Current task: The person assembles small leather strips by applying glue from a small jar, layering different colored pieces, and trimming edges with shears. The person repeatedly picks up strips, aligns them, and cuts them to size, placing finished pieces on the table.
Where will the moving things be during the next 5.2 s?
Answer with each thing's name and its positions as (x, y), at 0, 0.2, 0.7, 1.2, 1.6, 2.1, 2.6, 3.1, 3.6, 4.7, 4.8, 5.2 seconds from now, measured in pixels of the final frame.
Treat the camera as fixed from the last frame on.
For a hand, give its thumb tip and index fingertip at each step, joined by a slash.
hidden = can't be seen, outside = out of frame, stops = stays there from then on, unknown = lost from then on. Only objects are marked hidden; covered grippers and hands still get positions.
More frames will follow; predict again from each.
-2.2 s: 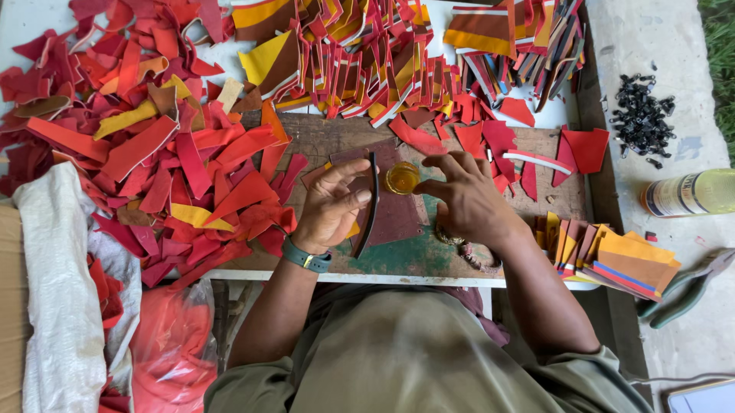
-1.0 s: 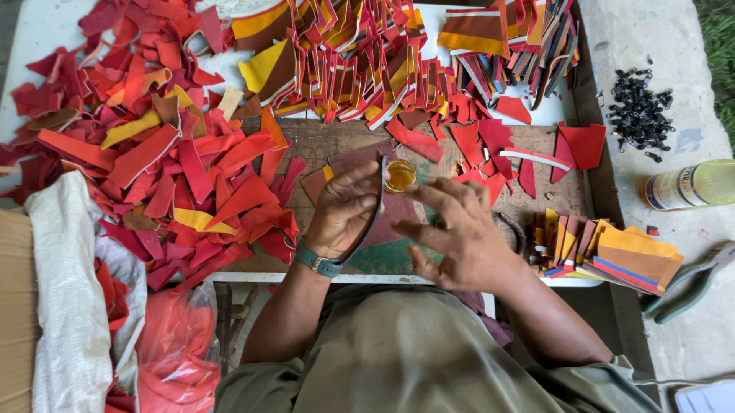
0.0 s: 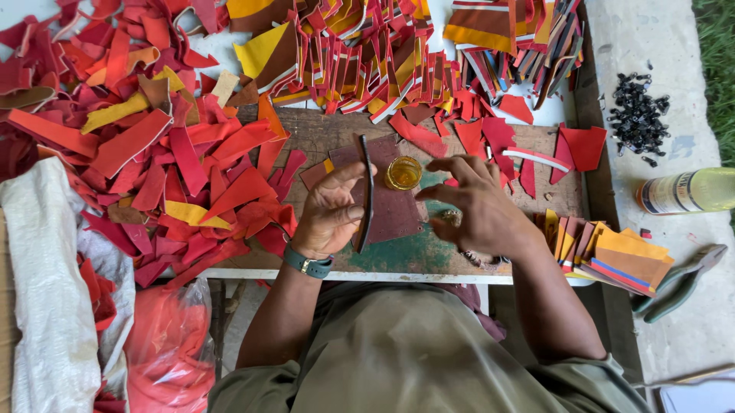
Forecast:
narrow black and brown leather strip: (370, 193) (406, 211) (440, 228) (460, 222) (469, 224) (455, 187) (465, 191) (466, 213) (470, 252) (440, 224) (431, 216) (395, 220)
glue-crusted jar lid: (450, 218) (450, 218) (450, 218) (450, 218) (450, 218) (450, 218) (450, 218) (450, 218) (450, 218) hidden hidden (462, 232)
left hand: (359, 212)/(360, 168) (375, 222)/(379, 172) (384, 218)/(389, 167) (385, 212)/(384, 164) (395, 213)/(397, 171) (389, 196)/(376, 135) (393, 206)/(385, 137) (393, 222)/(391, 147) (390, 262)/(408, 190) (386, 236)/(392, 156) (385, 229)/(390, 153) (354, 199)/(363, 197)
right hand: (436, 226)/(416, 197) (426, 260)/(405, 219) (425, 257)/(411, 218) (431, 270)/(434, 207) (428, 233)/(428, 159) (415, 260)/(407, 200) (415, 269)/(413, 232) (412, 271)/(404, 230) (443, 229)/(436, 185) (417, 279)/(401, 251) (409, 283)/(393, 255) (454, 244)/(461, 206)

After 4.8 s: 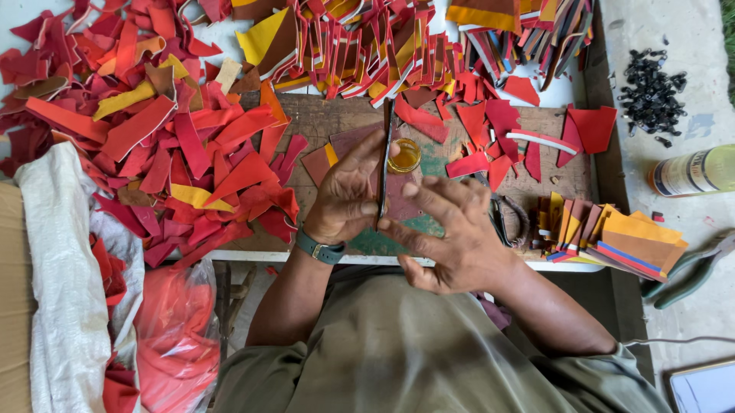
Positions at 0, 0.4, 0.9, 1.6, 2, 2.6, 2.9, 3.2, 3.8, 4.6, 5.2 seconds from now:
narrow black and brown leather strip: (385, 164) (380, 193) (405, 167) (405, 167) (405, 167) (405, 167) (405, 167) (405, 167) (405, 167) hidden hidden
small glass jar of amber glue: (403, 155) (403, 155) (403, 155) (445, 183) (432, 156) (483, 157) (625, 52) (662, 31) (675, 27) stops
glue-crusted jar lid: hidden (457, 212) (463, 189) (487, 169) (457, 129) (521, 140) (673, 35) (694, 16) (706, 3) stops
left hand: (376, 206)/(382, 132) (353, 183)/(362, 181) (383, 183)/(386, 139) (433, 181)/(450, 183) (440, 170)/(420, 144) (472, 178)/(461, 148) (469, 176)/(448, 115) (366, 221)/(349, 195) (347, 190)/(346, 152) (323, 229)/(364, 100) (359, 146)/(388, 93)
right hand: (401, 259)/(383, 230) (452, 226)/(459, 188) (446, 206)/(453, 171) (467, 206)/(464, 158) (447, 155)/(456, 143) (473, 181)/(518, 119) (593, 49)/(684, 13) (638, 23)/outside (478, 155)/(528, 61) (506, 313)/(407, 247) (392, 281)/(400, 181)

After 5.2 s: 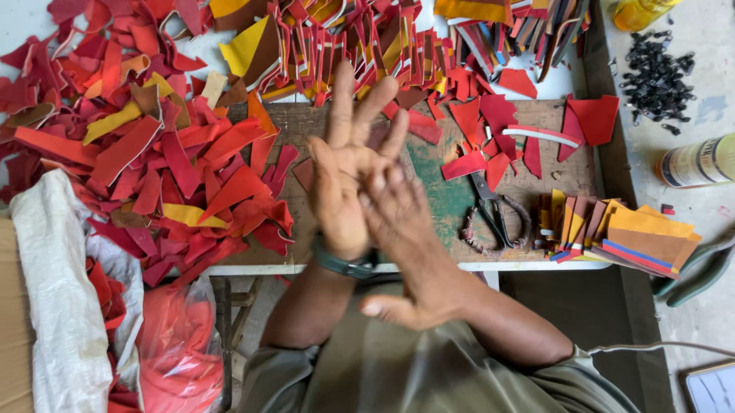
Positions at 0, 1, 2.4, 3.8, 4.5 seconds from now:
left hand: (322, 156)/(351, 98) (287, 145)/(334, 69) (367, 126)/(343, 80) (308, 141)/(337, 79) (333, 133)/(361, 83)
right hand: (367, 290)/(370, 187) (399, 225)/(365, 171) (380, 224)/(371, 173) (379, 243)/(371, 172) (393, 163)/(386, 158)

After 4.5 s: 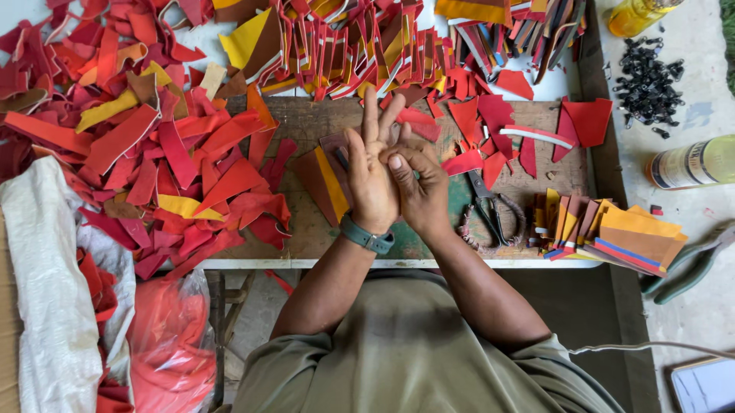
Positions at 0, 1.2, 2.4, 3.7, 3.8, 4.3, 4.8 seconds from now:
narrow black and brown leather strip: hidden (359, 176) (414, 171) (405, 165) (405, 165) (405, 165) (409, 177)
brown leather piece with yellow stripe: (323, 184) (323, 184) (338, 171) (346, 163) stops
maroon square sheet: (340, 155) (340, 155) (340, 155) (390, 165) (392, 171) (372, 171) (372, 171)
left hand: (335, 130)/(362, 82) (325, 194)/(288, 165) (348, 178)/(341, 160) (396, 143)/(381, 110) (388, 131)/(380, 112) (345, 94)/(356, 51) (385, 161)/(403, 143)
right hand: (393, 162)/(386, 157) (418, 162)/(429, 150) (419, 188)/(425, 188) (401, 234)/(388, 208) (398, 243)/(389, 219) (380, 212)/(370, 137) (418, 175)/(420, 124)

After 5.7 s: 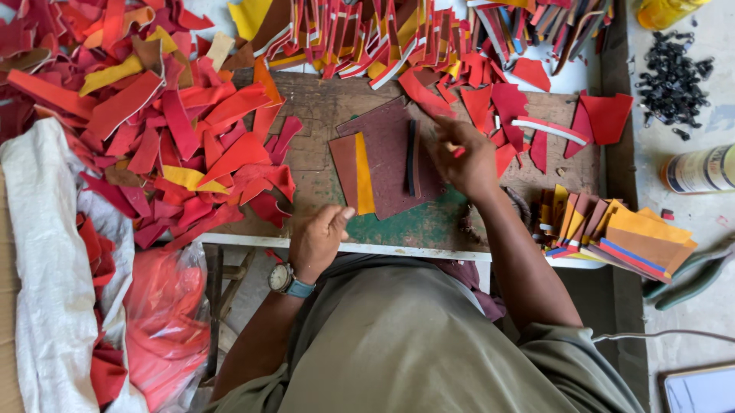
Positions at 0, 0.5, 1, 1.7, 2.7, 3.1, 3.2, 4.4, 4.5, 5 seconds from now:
narrow black and brown leather strip: (412, 158) (412, 158) (414, 166) (466, 180) hidden hidden hidden hidden hidden (504, 181)
brown leather piece with yellow stripe: (353, 173) (348, 162) (358, 160) (369, 143) (397, 175) (410, 176) (409, 178) (427, 214) (423, 215) (387, 150)
left hand: (349, 214)/(346, 209) (362, 170)/(342, 144) (358, 161)/(353, 149) (366, 168)/(371, 145) (386, 198)/(396, 145) (400, 200)/(411, 142) (401, 201)/(412, 140) (401, 254)/(431, 175) (398, 250)/(431, 173) (392, 162)/(382, 117)
right hand: (436, 146)/(440, 115) (419, 194)/(433, 154) (411, 158)/(417, 138) (478, 158)/(476, 124) (455, 174)/(440, 135) (462, 209)/(436, 169) (467, 213)/(445, 166) (492, 201)/(469, 174) (486, 206)/(463, 183) (513, 151)/(497, 111)

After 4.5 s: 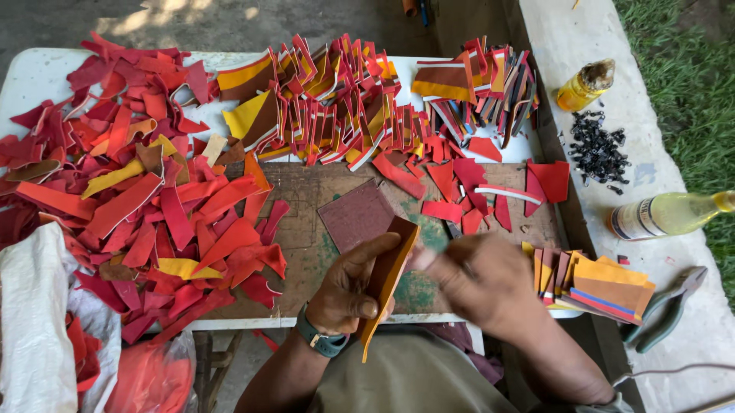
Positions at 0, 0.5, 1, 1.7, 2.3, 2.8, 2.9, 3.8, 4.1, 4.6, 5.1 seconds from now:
narrow black and brown leather strip: hidden (455, 240) (453, 245) (457, 227) (465, 224) (466, 254) (469, 256) (457, 221) (390, 237) (374, 230) (370, 230)
brown leather piece with yellow stripe: (387, 275) (354, 219) (360, 217) (360, 217) (360, 217) (360, 217) (360, 217) (360, 217) (348, 213) (347, 220) (347, 220)
left hand: (371, 311)/(394, 237) (361, 229)/(348, 190) (420, 256)/(449, 217) (445, 301)/(480, 276) (454, 317)/(488, 290) (439, 268)/(465, 227) (438, 274)/(470, 237) (366, 232)/(349, 202) (352, 222)/(335, 206) (358, 232)/(355, 210) (355, 233)/(353, 208)
right hand: (445, 262)/(420, 244) (461, 212)/(444, 180) (454, 206)/(448, 170) (453, 180)/(455, 159) (460, 178)/(461, 154) (462, 206)/(465, 175) (462, 200)/(465, 172) (455, 178)/(460, 158) (396, 224)/(396, 202) (376, 215)/(376, 199) (373, 214)/(373, 200)

